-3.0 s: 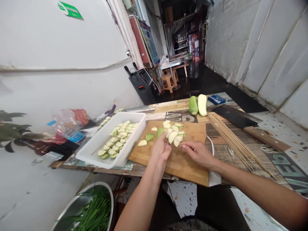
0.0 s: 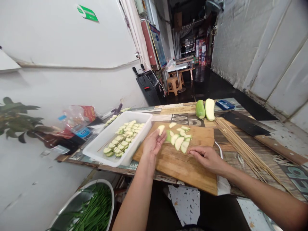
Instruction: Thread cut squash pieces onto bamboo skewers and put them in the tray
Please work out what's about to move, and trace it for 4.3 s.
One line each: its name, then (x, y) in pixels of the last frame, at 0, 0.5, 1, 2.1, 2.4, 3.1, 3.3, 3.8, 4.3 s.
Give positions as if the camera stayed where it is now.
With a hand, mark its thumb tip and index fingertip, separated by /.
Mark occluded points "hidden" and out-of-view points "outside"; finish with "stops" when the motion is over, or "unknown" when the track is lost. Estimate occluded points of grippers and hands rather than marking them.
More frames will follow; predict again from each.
half-moon squash slice: (161, 129) (162, 129) (163, 130) (166, 128) (167, 129) (168, 130) (168, 129) (170, 130) (173, 132)
left hand: (160, 130)/(160, 129) (160, 131)/(160, 130) (162, 130)/(161, 129) (163, 127)/(164, 127) (164, 128)/(164, 129) (166, 128)/(165, 129) (166, 129)/(166, 129) (167, 129)/(167, 129) (170, 129)/(172, 129)

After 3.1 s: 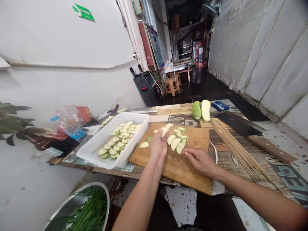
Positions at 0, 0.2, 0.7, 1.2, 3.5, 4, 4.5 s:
bamboo skewer loaded with squash slices: (178, 146) (178, 145) (178, 146) (178, 144) (122, 151) (117, 149) (117, 149)
left hand: (162, 129)/(162, 130) (163, 130)/(162, 130) (164, 130)/(164, 130) (166, 130)/(168, 130) unknown
right hand: (186, 154)/(182, 158) (186, 154)/(183, 158) (186, 153)/(183, 158) (187, 152)/(182, 155) (114, 138)/(118, 137) unknown

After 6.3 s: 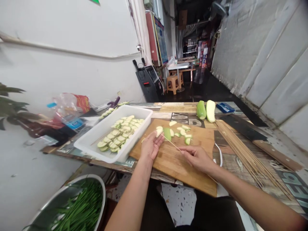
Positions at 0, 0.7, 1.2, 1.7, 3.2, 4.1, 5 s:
thin bamboo skewer: (184, 153) (183, 152) (183, 152) (184, 153) (188, 159) (192, 158) (197, 149)
half-moon squash slice: (159, 131) (160, 132) (160, 133) (161, 133) (166, 133) (176, 138) (186, 133)
left hand: (157, 132)/(157, 130) (157, 132)/(158, 131) (158, 132)/(158, 131) (159, 132)/(160, 131) (165, 130)/(165, 131) (175, 135)/(176, 135) (177, 128)/(179, 128)
right hand: (182, 151)/(175, 149) (181, 151)/(174, 149) (180, 151)/(175, 148) (180, 150)/(174, 149) (181, 150)/(176, 154) (182, 147)/(180, 154) (191, 140)/(186, 145)

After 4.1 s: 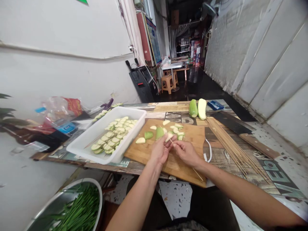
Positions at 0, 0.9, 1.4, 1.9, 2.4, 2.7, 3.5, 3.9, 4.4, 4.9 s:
thin bamboo skewer: (183, 155) (188, 146) (190, 132) (178, 142) (172, 150) stops
half-moon squash slice: (169, 137) (178, 132) (188, 125) (173, 136) (167, 146) stops
small pale squash slice: (166, 122) (166, 122) (166, 122) (158, 124) (146, 128) (146, 129) (144, 129) (146, 129) stops
left hand: (167, 134)/(169, 134) (169, 127)/(171, 127) (168, 125)/(166, 122) unknown
right hand: (174, 145)/(172, 152) (182, 138)/(177, 143) (189, 131)/(183, 133) (179, 143)/(174, 146) (174, 150)/(169, 154) (174, 150)/(170, 155) (174, 151)/(171, 157) (174, 151)/(172, 157) (174, 150)/(169, 154) (173, 151)/(171, 158)

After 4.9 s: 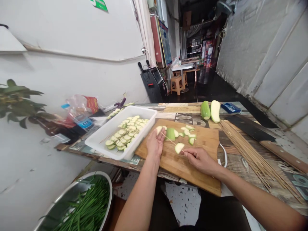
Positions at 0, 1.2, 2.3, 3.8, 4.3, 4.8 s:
right hand: (185, 153)/(183, 160) (185, 153)/(191, 161) (185, 154)/(187, 162) stops

